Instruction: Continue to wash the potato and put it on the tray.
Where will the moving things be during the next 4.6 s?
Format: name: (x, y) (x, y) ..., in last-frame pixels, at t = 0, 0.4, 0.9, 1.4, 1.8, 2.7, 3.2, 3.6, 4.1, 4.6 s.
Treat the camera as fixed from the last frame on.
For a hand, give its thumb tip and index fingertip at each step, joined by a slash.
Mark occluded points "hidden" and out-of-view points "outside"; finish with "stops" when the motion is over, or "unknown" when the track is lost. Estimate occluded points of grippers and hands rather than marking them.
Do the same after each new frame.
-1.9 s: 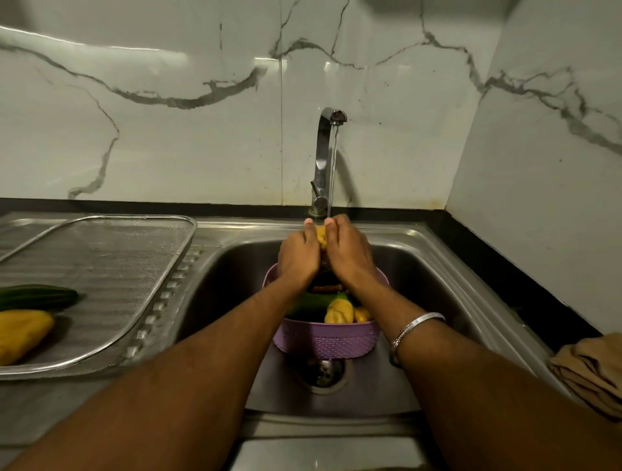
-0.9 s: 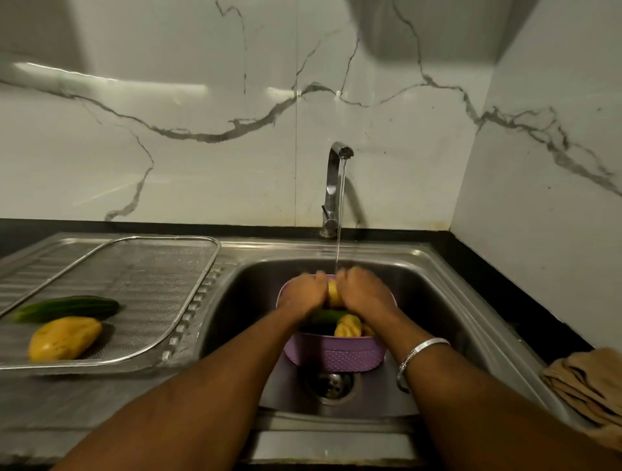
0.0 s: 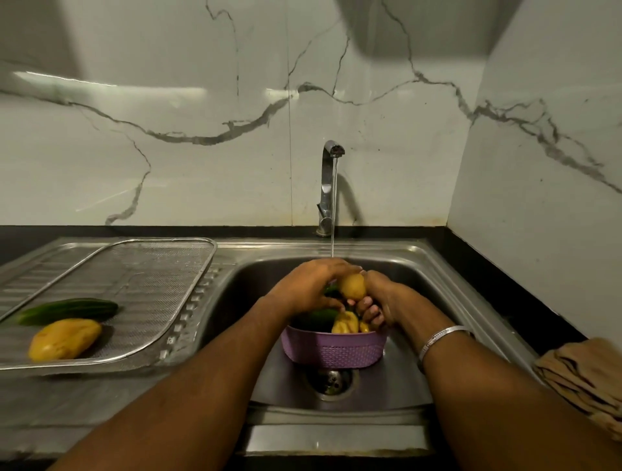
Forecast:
round yellow potato: (352, 285) (318, 270) (130, 302) (110, 331) (156, 285) stops
small oblong yellow potato: hidden (303, 297) (303, 297) (303, 297) (303, 297) (325, 286) (338, 279) (331, 272) (334, 275) (336, 279)
left hand: (344, 305)/(359, 268) (330, 288)/(316, 261) (111, 332)/(123, 283) (97, 341)/(110, 314) (233, 273)/(229, 264) (316, 299)/(306, 289) (333, 257)/(334, 272) (336, 280)/(338, 270) (336, 275)/(336, 269) (338, 279)/(336, 264)
right hand: (360, 274)/(353, 304) (332, 291)/(338, 304) (333, 314)/(347, 319) (337, 315)/(347, 320) (336, 296)/(355, 294) (352, 286)/(357, 283) (334, 254)/(327, 267) (332, 259)/(329, 268) stops

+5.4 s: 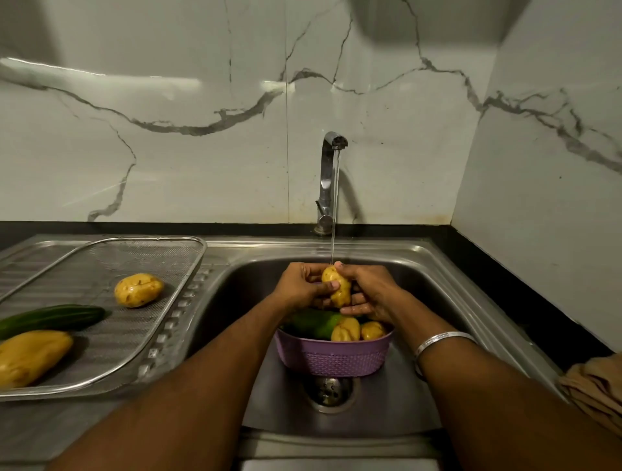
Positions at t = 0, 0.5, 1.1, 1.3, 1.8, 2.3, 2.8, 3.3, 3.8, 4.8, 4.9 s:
small oblong yellow potato: (336, 286) (335, 275) (333, 273) (328, 277) (335, 274) (337, 267) (340, 273) (341, 271) (335, 264) (337, 270) (335, 273)
left hand: (337, 286)/(340, 272) (333, 276)/(332, 262) (331, 273)/(330, 266) (326, 274)/(326, 272) (332, 263)/(336, 259) (322, 255)/(337, 257) (327, 259)/(338, 264) (332, 263)/(343, 261) (325, 251)/(330, 250) (332, 268)/(334, 256) (331, 271)/(333, 260)
right hand: (333, 267)/(336, 275) (335, 257)/(335, 267) (337, 253)/(335, 262) (333, 265)/(329, 266) (336, 257)/(335, 259) (331, 269)/(334, 255) (336, 277)/(334, 260) (339, 275)/(335, 262) (336, 264)/(331, 257) (336, 275)/(331, 261) (334, 277)/(330, 262)

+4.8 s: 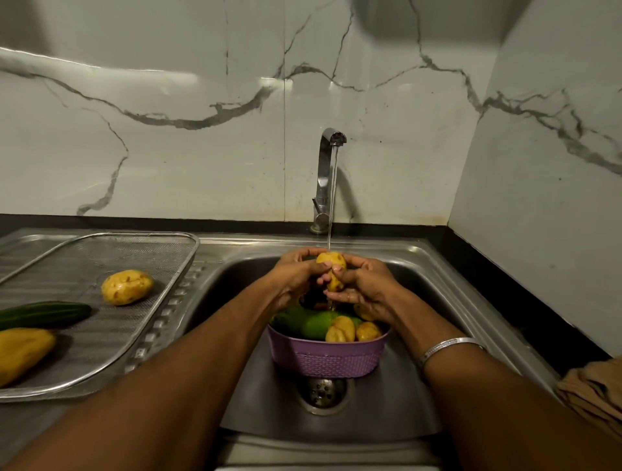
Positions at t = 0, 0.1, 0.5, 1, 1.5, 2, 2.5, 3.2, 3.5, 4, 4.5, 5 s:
small oblong yellow potato: (332, 269) (331, 272) (327, 276) (327, 276) (327, 276) (329, 278) (328, 275) (323, 270) (323, 266) (316, 265) (328, 268) (326, 266)
left hand: (328, 267)/(330, 255) (327, 270)/(328, 259) (332, 261)/(322, 262) (330, 260)/(318, 263) (331, 266)/(325, 262) (329, 255)/(330, 264) (316, 261)/(326, 264) (307, 254)/(318, 264) (308, 252)/(319, 261) (301, 251)/(312, 257) (312, 254)/(324, 260) (314, 253)/(319, 259)
right hand: (331, 274)/(327, 260) (329, 277)/(326, 261) (326, 276)/(319, 263) (324, 277)/(317, 264) (327, 277)/(322, 266) (326, 279)/(321, 276) (330, 258)/(321, 266) (327, 258)/(317, 262) (326, 251)/(323, 258) (324, 266)/(317, 255) (327, 248)/(327, 262) (333, 254)/(329, 260)

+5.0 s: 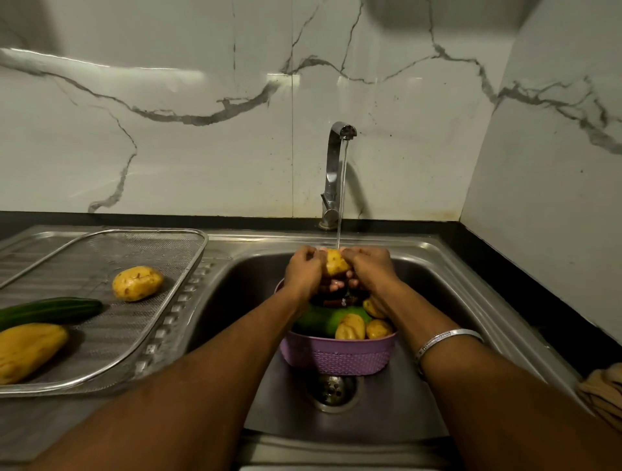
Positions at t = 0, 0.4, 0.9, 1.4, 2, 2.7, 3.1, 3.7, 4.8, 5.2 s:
small oblong yellow potato: (335, 262) (344, 263) (330, 267) (333, 262) (332, 262) (338, 263) (333, 262) (338, 263) (336, 274) (346, 275)
left hand: (323, 250)/(328, 255) (337, 256)/(343, 258) (321, 264)/(329, 270) (315, 253)/(331, 267) (315, 253)/(331, 270) (324, 254)/(334, 271) (320, 254)/(327, 270) (343, 257)/(344, 249) (338, 270)/(338, 260) (346, 275)/(344, 262)
right hand: (342, 251)/(338, 257) (339, 252)/(345, 238) (337, 257)/(333, 247) (337, 243)/(333, 258) (336, 246)/(333, 259) (341, 243)/(339, 258) (337, 249)/(335, 259) (340, 243)/(337, 245) (337, 251)/(333, 256) (346, 244)/(342, 250)

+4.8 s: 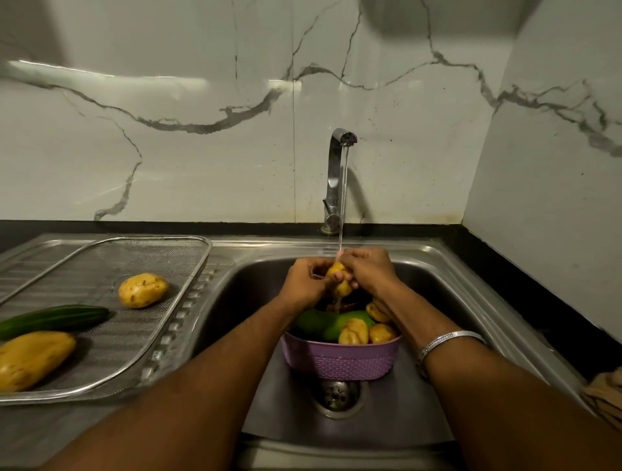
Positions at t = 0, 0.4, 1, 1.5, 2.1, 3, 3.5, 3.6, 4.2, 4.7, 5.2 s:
small oblong yellow potato: (339, 279) (348, 280) (340, 275) (336, 276) (335, 278) (341, 267) (337, 273) (331, 273) (329, 264) (336, 271) (337, 258)
left hand: (340, 275)/(341, 265) (349, 280)/(347, 267) (335, 264)/(340, 267) (338, 266)/(339, 265) (336, 271)/(336, 268) (344, 263)/(357, 273) (324, 256)/(338, 265) (318, 255)/(332, 263) (311, 250)/(327, 259) (328, 252)/(335, 261) (334, 257)/(344, 257)

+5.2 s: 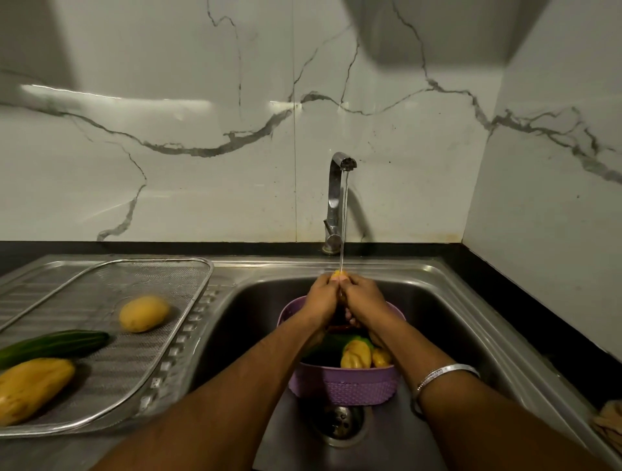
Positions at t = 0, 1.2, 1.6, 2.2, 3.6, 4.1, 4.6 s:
small oblong yellow potato: (338, 279) (344, 277) (346, 283) (348, 292) (338, 302) (124, 264) (89, 320)
left hand: (335, 278)/(345, 278) (332, 271)/(337, 271) (330, 269)/(348, 284) (341, 277)/(351, 290) (340, 288)/(336, 289) (127, 261)/(125, 258) (103, 310)/(101, 279)
right hand: (343, 275)/(335, 278) (360, 272)/(352, 279) (347, 271)/(341, 280) (353, 278)/(342, 289) (343, 331)/(348, 334) (358, 344)/(360, 347) (365, 350)/(368, 346)

